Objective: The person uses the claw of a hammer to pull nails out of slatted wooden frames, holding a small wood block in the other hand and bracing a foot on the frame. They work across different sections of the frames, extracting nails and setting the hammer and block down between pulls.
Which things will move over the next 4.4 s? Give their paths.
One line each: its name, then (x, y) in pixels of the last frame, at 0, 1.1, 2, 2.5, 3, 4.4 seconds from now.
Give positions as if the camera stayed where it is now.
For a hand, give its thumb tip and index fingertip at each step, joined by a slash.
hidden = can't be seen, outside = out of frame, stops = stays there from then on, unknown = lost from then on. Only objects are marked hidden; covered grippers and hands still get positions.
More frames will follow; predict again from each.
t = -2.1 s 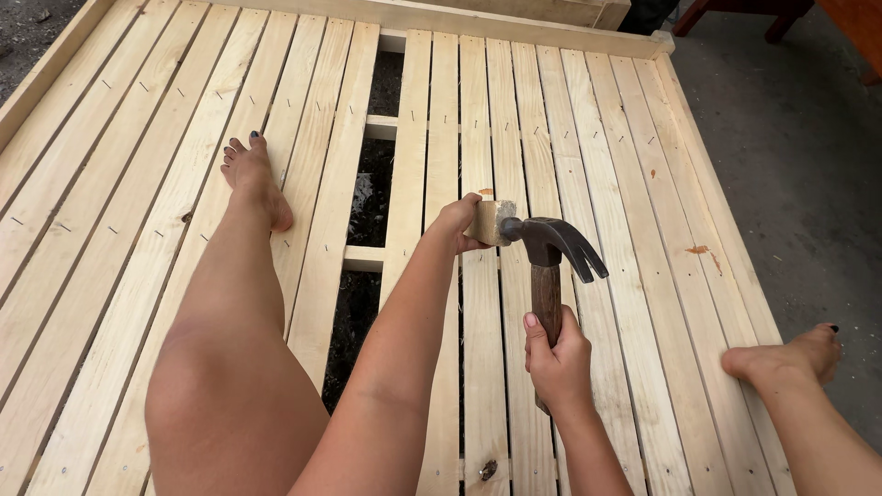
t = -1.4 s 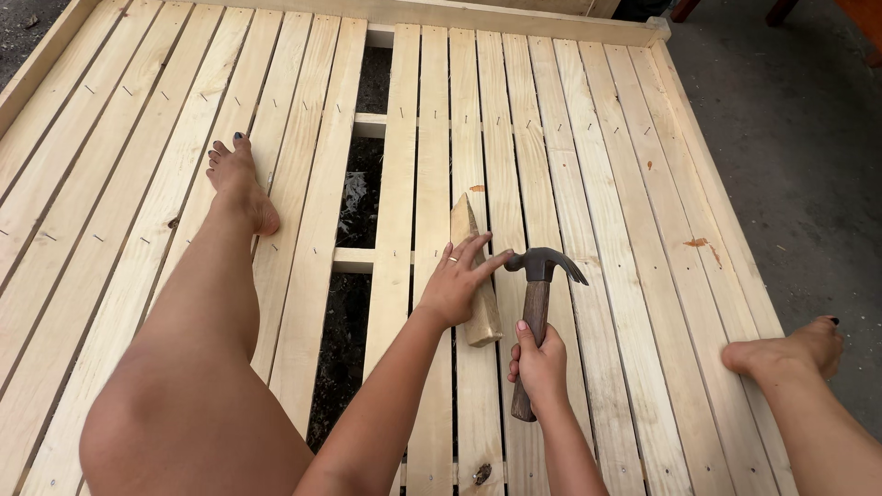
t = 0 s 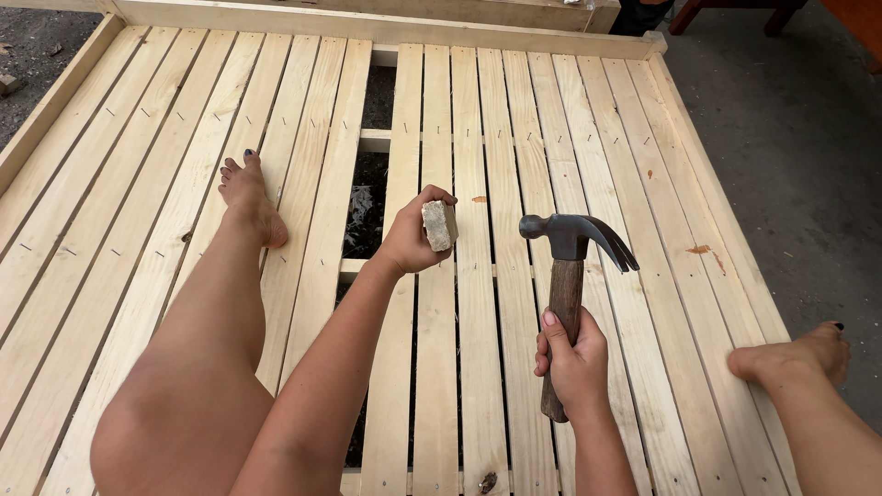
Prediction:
claw hammer with wooden handle: (566, 282) (525, 270) (526, 272) (553, 275) (516, 279) (509, 296)
wedge-shaped wood block: (440, 225) (485, 214) (484, 206) (485, 193) (486, 190) (399, 215)
left hand: (450, 247)/(450, 206) (484, 249)/(486, 208) (483, 237)/(485, 195) (485, 227)/(485, 184) (489, 226)/(489, 179) (420, 240)/(407, 203)
right hand: (547, 312)/(546, 326) (514, 307)/(524, 313) (520, 305)/(529, 317) (542, 307)/(541, 325) (509, 303)/(518, 320) (499, 309)/(501, 327)

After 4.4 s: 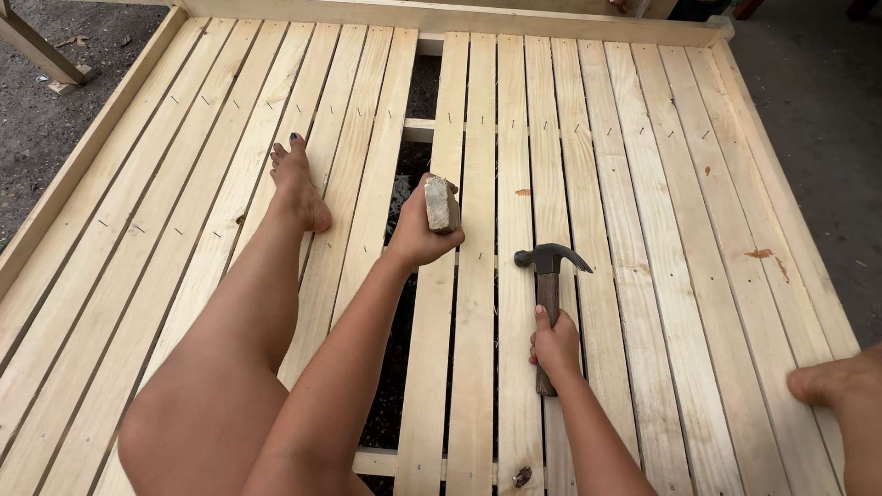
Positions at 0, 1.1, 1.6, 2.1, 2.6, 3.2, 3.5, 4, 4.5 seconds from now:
claw hammer with wooden handle: (547, 292) (550, 208) (536, 249) (628, 195) (576, 231) (529, 262) (511, 282) (522, 282) (590, 193)
wedge-shaped wood block: (441, 205) (471, 204) (472, 204) (470, 204) (471, 203) (472, 202) (465, 200) (411, 89) (413, 123)
left hand: (461, 231)/(450, 194) (490, 238)/(477, 194) (488, 236)/(475, 194) (487, 239)/(476, 196) (489, 238)/(477, 198) (492, 239)/(479, 196) (488, 237)/(478, 192) (438, 130)/(419, 66) (447, 160)/(491, 104)
right hand: (536, 305)/(537, 323) (544, 249)/(557, 268) (520, 279)/(526, 291) (571, 247)/(572, 248) (563, 263)/(562, 281) (518, 289)/(530, 310) (504, 299)/(516, 317) (513, 289)/(511, 309) (555, 230)/(563, 228)

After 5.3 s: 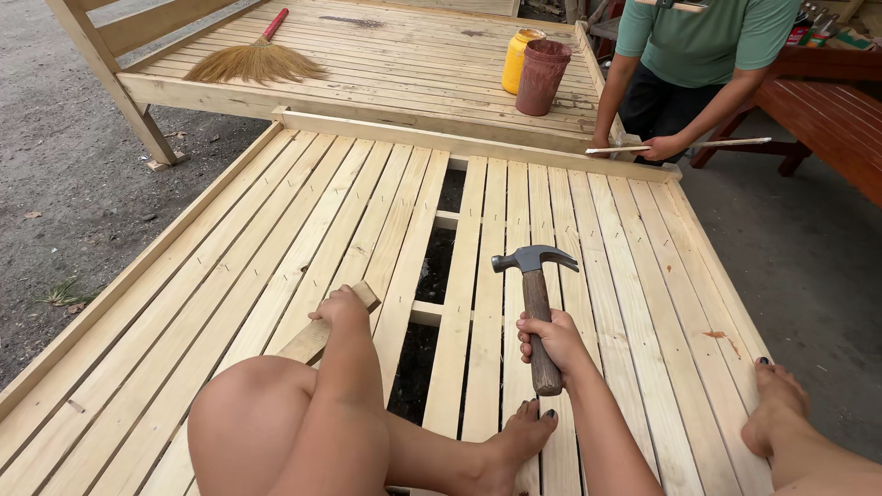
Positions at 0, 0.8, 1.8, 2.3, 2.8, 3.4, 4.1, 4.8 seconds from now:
claw hammer with wooden handle: (535, 293) (542, 261) (463, 252) (484, 252) (513, 271) (518, 264) stops
wedge-shaped wood block: (325, 327) (316, 344) stops
left hand: (366, 321)/(334, 281) (412, 272)/(403, 238) (471, 328)/(436, 341) (482, 347)/(440, 355) (441, 357)/(436, 361) (424, 343)/(432, 369) (435, 354)/(443, 376) (436, 344)/(441, 365)
right hand: (519, 319)/(522, 318) (519, 276)/(521, 278) (475, 274)/(487, 274) (515, 273)/(521, 263) (521, 295)/(526, 276) (423, 309)/(438, 313) (433, 316)/(447, 320) (466, 301)/(447, 291)

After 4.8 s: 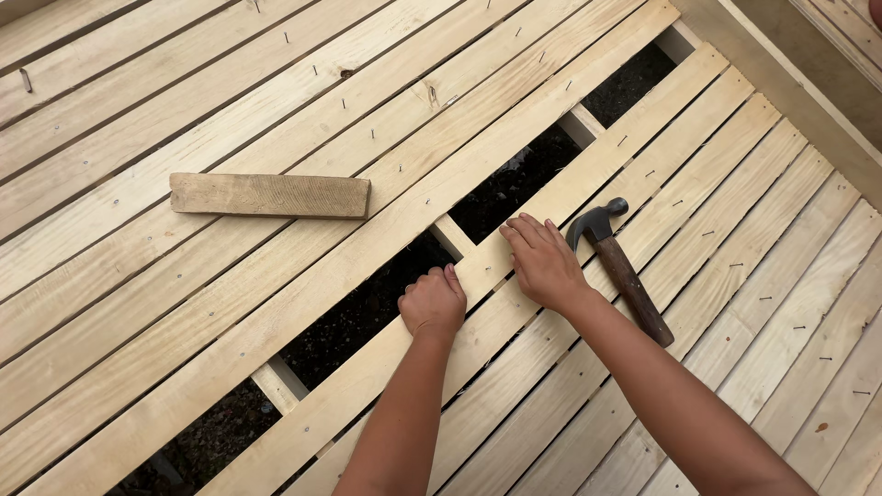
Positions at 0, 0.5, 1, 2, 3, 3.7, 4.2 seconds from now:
claw hammer with wooden handle: (619, 263) (619, 263) (619, 263) (615, 263) (534, 294) (535, 263) (489, 247)
left hand: (450, 266)/(442, 287) (467, 290)/(435, 277) (464, 295)/(440, 294) (451, 268)/(451, 300) (453, 255)/(456, 286) (458, 252)/(455, 275) (389, 261)/(388, 251)
right hand: (515, 251)/(504, 223) (484, 249)/(483, 232) (487, 254)/(485, 248) (597, 290)/(631, 257) (542, 315)/(547, 323) (541, 270)/(538, 294) (467, 273)/(472, 264)

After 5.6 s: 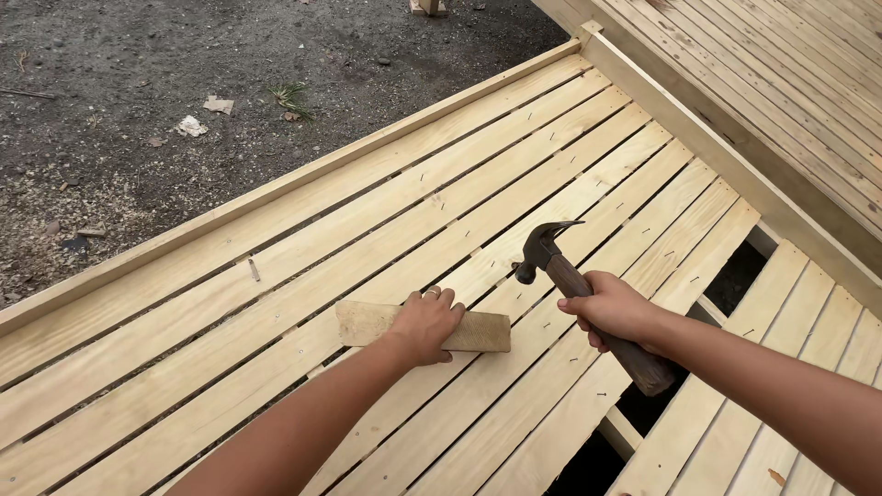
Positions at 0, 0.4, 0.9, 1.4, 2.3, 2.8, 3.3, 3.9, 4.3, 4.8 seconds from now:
claw hammer with wooden handle: (569, 280) (489, 207) (467, 228) (509, 228) (531, 224) (594, 205) (534, 213) (523, 207) (479, 220) (448, 213)
wedge-shaped wood block: (423, 328) (337, 261) (283, 184) (384, 167) (449, 204) (445, 199) (441, 201) (427, 201) (415, 218) (396, 214)
left hand: (445, 361)/(451, 315) (368, 291)/(361, 235) (296, 243)/(318, 194) (387, 184)/(385, 148) (445, 229)/(449, 192) (441, 219)/(447, 188) (444, 222)/(443, 191) (422, 222)/(432, 193) (406, 247)/(410, 212) (402, 239)/(402, 226)
right hand: (558, 303)/(572, 304) (479, 223)/(489, 222) (471, 253)/(481, 244) (510, 248)/(517, 246) (519, 243)/(529, 250) (566, 244)/(576, 242) (506, 224)/(525, 212) (512, 230)/(527, 244) (467, 229)/(476, 237) (438, 221)/(450, 229)

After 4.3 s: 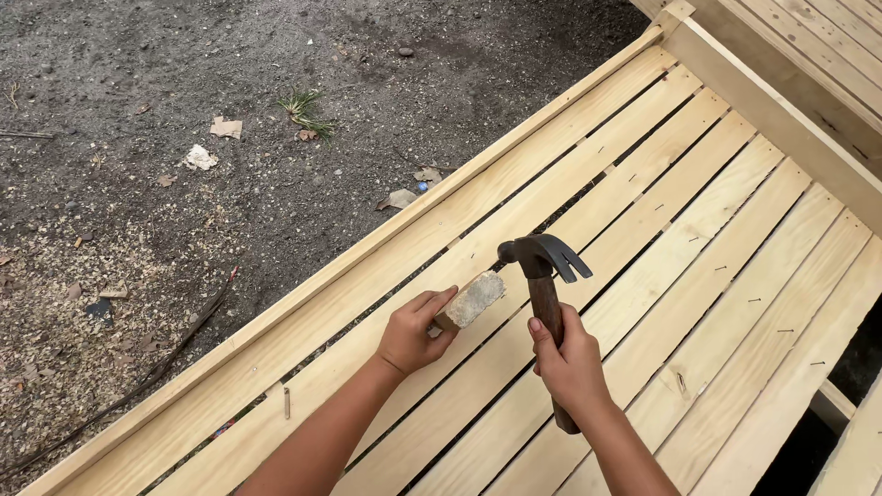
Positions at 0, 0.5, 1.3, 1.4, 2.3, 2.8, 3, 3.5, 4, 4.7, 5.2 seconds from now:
claw hammer with wooden handle: (544, 300) (505, 287) (551, 233) (485, 278) (593, 341) (642, 354) (729, 421) (624, 372) (610, 279) (723, 376) (741, 371)
wedge-shaped wood block: (467, 303) (444, 298) (434, 297) (435, 295) (473, 210) (480, 361) (506, 358) (513, 335) (506, 304) (501, 339) (509, 347)
left hand: (455, 326)/(458, 287) (450, 318)/(450, 303) (447, 317)/(445, 300) (449, 315)/(445, 299) (482, 273)/(494, 235) (481, 362)/(489, 324) (495, 367)/(504, 324) (504, 353)/(500, 333) (473, 352)/(472, 284) (492, 358)/(479, 353) (487, 365)/(477, 355)
right hand: (532, 317)/(540, 317) (493, 299)/(507, 304) (520, 265)/(533, 265) (479, 301)/(497, 304) (581, 349)/(574, 362) (634, 366)/(618, 369) (686, 458)/(672, 429) (634, 409)/(656, 366) (582, 329)/(589, 320) (715, 426)/(683, 390) (731, 408)/(716, 381)

